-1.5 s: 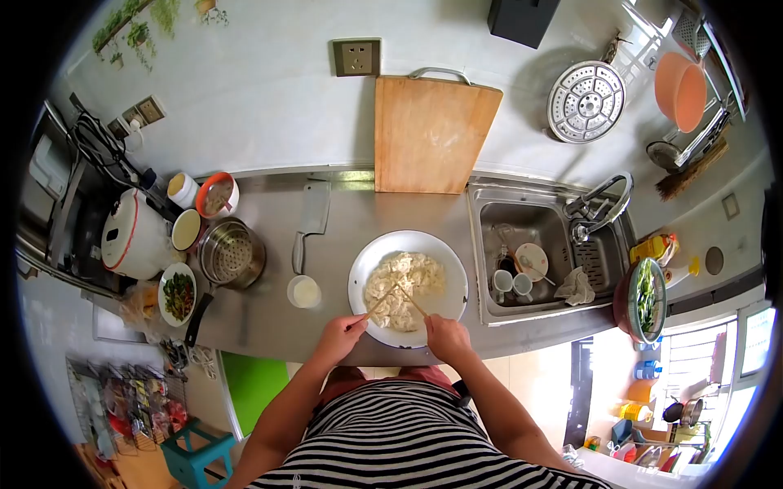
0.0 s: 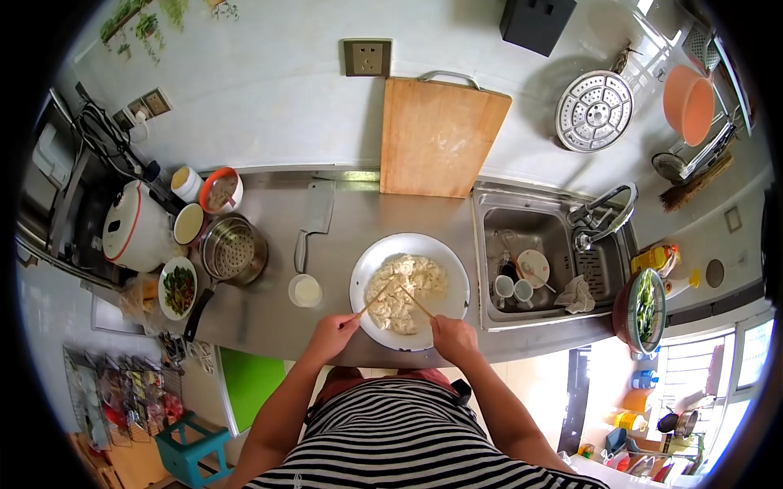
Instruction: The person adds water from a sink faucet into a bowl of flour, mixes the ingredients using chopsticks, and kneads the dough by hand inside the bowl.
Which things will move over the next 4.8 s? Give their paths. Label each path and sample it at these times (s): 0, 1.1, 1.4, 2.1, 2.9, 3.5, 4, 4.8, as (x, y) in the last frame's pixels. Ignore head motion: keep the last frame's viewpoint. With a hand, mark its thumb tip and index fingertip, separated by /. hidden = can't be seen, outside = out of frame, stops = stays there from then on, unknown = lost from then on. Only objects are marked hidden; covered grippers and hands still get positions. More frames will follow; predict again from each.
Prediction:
wooden chopstick: (372, 302) (373, 304) (378, 305) (376, 309) (378, 301) (393, 285) (385, 300) (395, 300)
wooden chopstick: (418, 304) (434, 291) (418, 300) (418, 303) (419, 293) (409, 289) (399, 308) (410, 306)
left hand: (357, 322)/(357, 317) (354, 327)/(355, 318) (362, 324)/(363, 315) (357, 328)/(362, 317) (360, 323)/(367, 328) (385, 320)/(391, 324) (375, 333)/(382, 341) (375, 332)/(383, 344)
right hand: (432, 322)/(438, 329) (446, 305)/(452, 311) (432, 316)/(438, 323) (433, 315)/(440, 318) (431, 311)/(436, 314) (401, 299)/(391, 301) (452, 261)/(444, 268) (445, 264)/(438, 272)

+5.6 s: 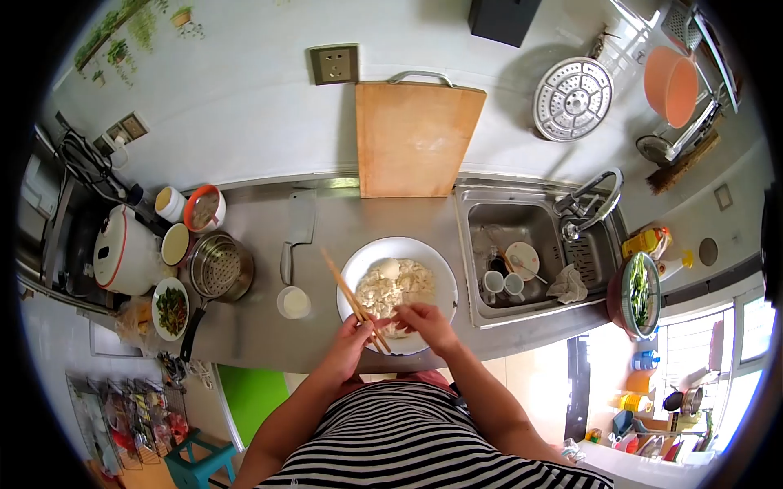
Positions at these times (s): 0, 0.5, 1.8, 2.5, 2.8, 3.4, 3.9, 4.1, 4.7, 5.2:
pale dough: (394, 291) (394, 291) (394, 291) (381, 301) (375, 305) (376, 303) (374, 306) (377, 305) (371, 305) (377, 309)
wooden chopstick: (350, 298) (433, 289) (501, 262) stops
wooden chopstick: (355, 301) (435, 292) (528, 266) (509, 261) stops
left hand: (368, 320)/(376, 320) (421, 317)/(423, 309) (370, 325)/(373, 318) (361, 325)/(352, 313) stops
right hand: (402, 310)/(394, 313) (453, 332)/(448, 340) (529, 279)/(529, 283) (391, 279)/(406, 260) (376, 299)/(377, 280) (393, 277)/(396, 276) (379, 317)/(373, 313) (382, 322)/(374, 317) (384, 309)/(386, 295) (388, 304)/(388, 302)

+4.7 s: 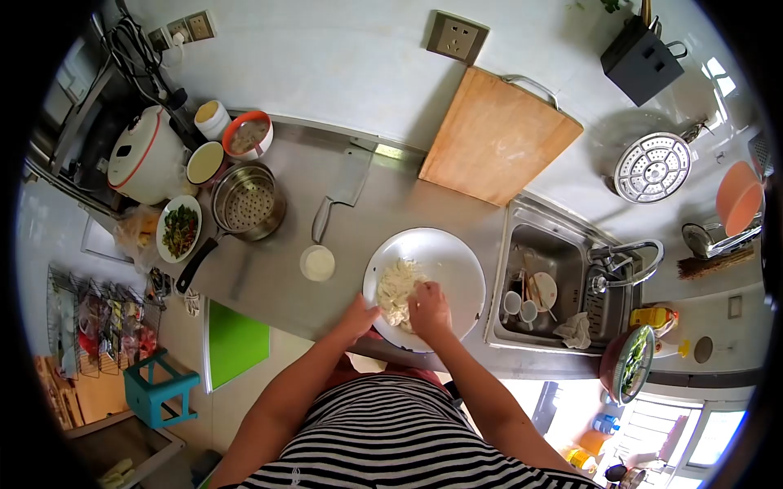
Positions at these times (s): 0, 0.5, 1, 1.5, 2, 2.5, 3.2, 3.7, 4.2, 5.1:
pale dough: (400, 292) (402, 296) (404, 313) (401, 302) (404, 314) (397, 302) (399, 308) (404, 305) (413, 313) (420, 296)
left hand: (381, 309)/(373, 297) (381, 309)/(372, 294) (379, 305)/(373, 297) (378, 298)/(370, 292) (371, 315)/(364, 304) (366, 297)/(356, 282) (360, 310)/(351, 296) (363, 300)/(356, 289) (363, 306)/(358, 303) (368, 313)/(348, 290)
right hand: (412, 300)/(418, 286) (415, 295)/(415, 292) (394, 307)/(396, 293) (411, 299)/(410, 289) (382, 306)/(386, 300) (407, 300)/(404, 285) (406, 326)/(403, 315) (408, 290)/(407, 283) (415, 320)/(415, 310) (378, 300)/(385, 299)

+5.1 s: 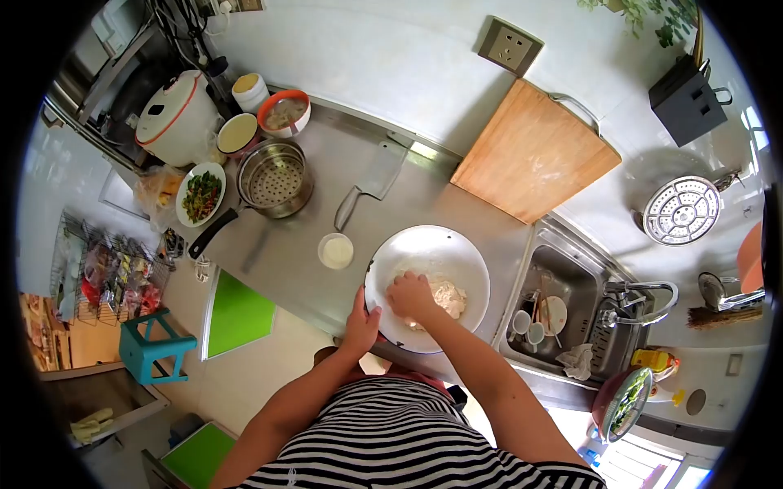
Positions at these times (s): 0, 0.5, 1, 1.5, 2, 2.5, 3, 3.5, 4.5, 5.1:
white enamel bowl: (427, 289) (433, 294) (431, 284) (429, 316) (430, 309) stops
pale dough: (433, 301) (424, 312) (429, 294) (415, 330) (419, 320) (422, 325) (423, 314) (420, 312) (419, 324) (423, 309)
left hand: (378, 309)/(362, 283) (381, 299)/(370, 271) (389, 317)/(369, 289) (382, 297)/(381, 272) (378, 294)/(374, 275) (378, 291)/(375, 276) (377, 287)/(373, 267) (376, 287)/(372, 270) (381, 315)/(382, 312) (381, 315)/(386, 313)
right hand: (391, 298)/(397, 298) (412, 292)/(418, 288) (394, 274)/(399, 273) (416, 321)/(420, 314) (398, 285)/(401, 288) (400, 320)/(410, 323) (387, 303)/(400, 309) (391, 286)/(400, 290) (410, 309)/(418, 312) (405, 275)/(411, 276)

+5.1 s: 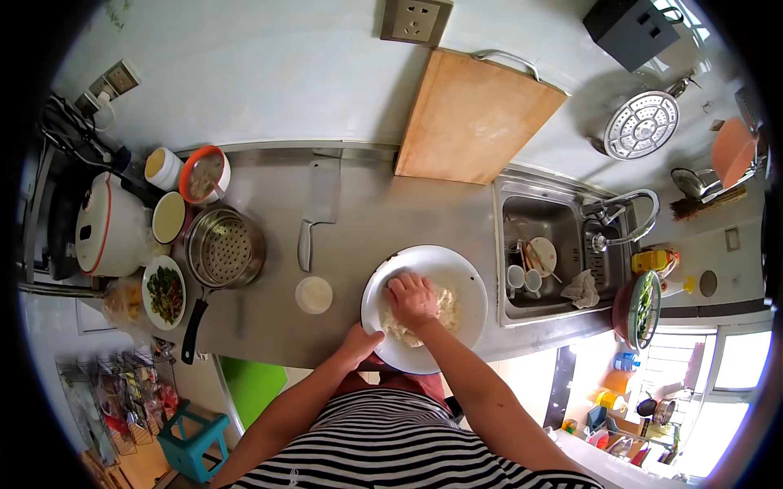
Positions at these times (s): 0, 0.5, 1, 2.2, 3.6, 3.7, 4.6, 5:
pale dough: (421, 314) (429, 324) (422, 312) (408, 323) (420, 319) (418, 317) (424, 314) (418, 326)
left hand: (384, 335)/(387, 330) (381, 333)/(384, 327) (385, 334)/(384, 329) (375, 315)/(376, 311) (378, 316)/(375, 311) (376, 314)/(374, 310) (377, 317)/(376, 311) (389, 345)/(391, 346)
right hand: (390, 290)/(396, 287) (412, 331)/(424, 337) (393, 288)/(398, 285) (407, 318)/(408, 311) (397, 301)/(399, 304) (391, 294)/(395, 297) (389, 314)/(395, 299) (421, 299)/(424, 294)

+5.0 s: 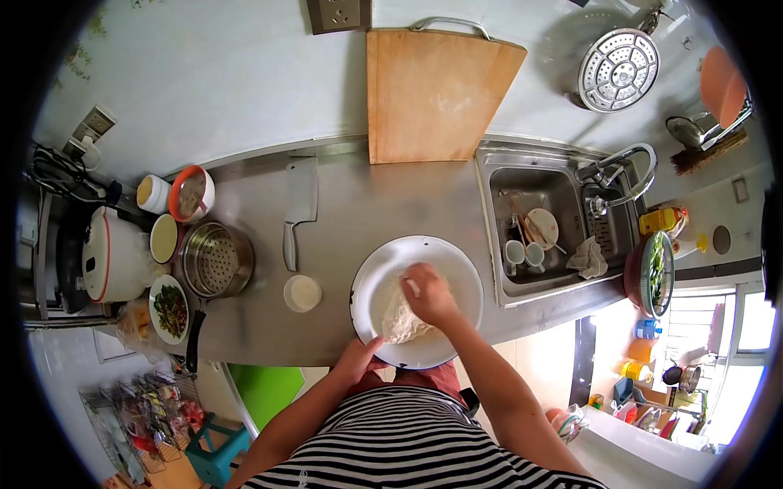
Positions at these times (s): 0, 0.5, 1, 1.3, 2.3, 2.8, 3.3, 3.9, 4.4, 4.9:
pale dough: (405, 314) (392, 308) (399, 314) (395, 314) (415, 317) (405, 305) (420, 313) (417, 304) (414, 295) (412, 295)
left hand: (381, 336)/(385, 337) (365, 279)/(362, 275) (364, 283)/(362, 279) (363, 284)/(357, 279) (371, 289)/(361, 282) (370, 288)/(360, 279) stops
right hand: (405, 286)/(408, 280) (389, 296)/(397, 269) (399, 290)/(403, 304) (398, 310)/(399, 302) (397, 312)/(399, 305) (385, 273)/(391, 281) (392, 316)/(395, 312) (390, 285)/(395, 290) (386, 303)/(398, 294) (390, 276)/(393, 276)

